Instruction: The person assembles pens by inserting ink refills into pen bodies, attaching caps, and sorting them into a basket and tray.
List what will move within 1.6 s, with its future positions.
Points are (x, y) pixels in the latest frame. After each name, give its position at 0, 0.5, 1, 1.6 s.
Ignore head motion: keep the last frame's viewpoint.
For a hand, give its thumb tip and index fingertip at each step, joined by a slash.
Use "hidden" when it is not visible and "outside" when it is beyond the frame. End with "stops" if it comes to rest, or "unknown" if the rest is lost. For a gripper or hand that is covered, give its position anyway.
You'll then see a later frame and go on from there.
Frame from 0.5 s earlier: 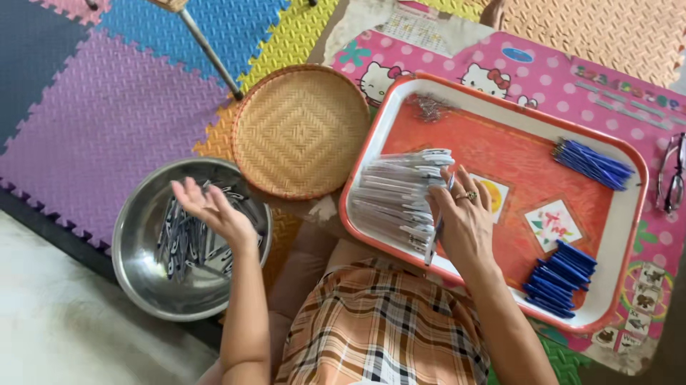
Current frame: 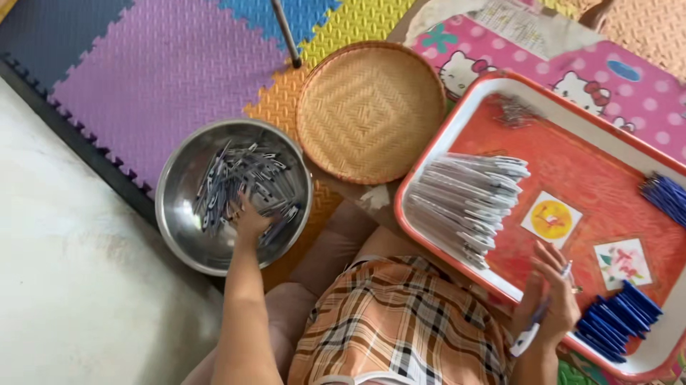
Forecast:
white pen with blue tip: (539, 312) (573, 299) (555, 311) (523, 297)
bunch of dark and white pens: (230, 182) (228, 157) (245, 168) (251, 173)
left hand: (282, 214)/(236, 191) (244, 174)/(206, 158) (271, 201)/(250, 181) (266, 188)/(234, 175)
right hand: (536, 272)/(533, 264) (554, 279)/(550, 273) (539, 300)/(534, 282) (528, 264)/(524, 259)

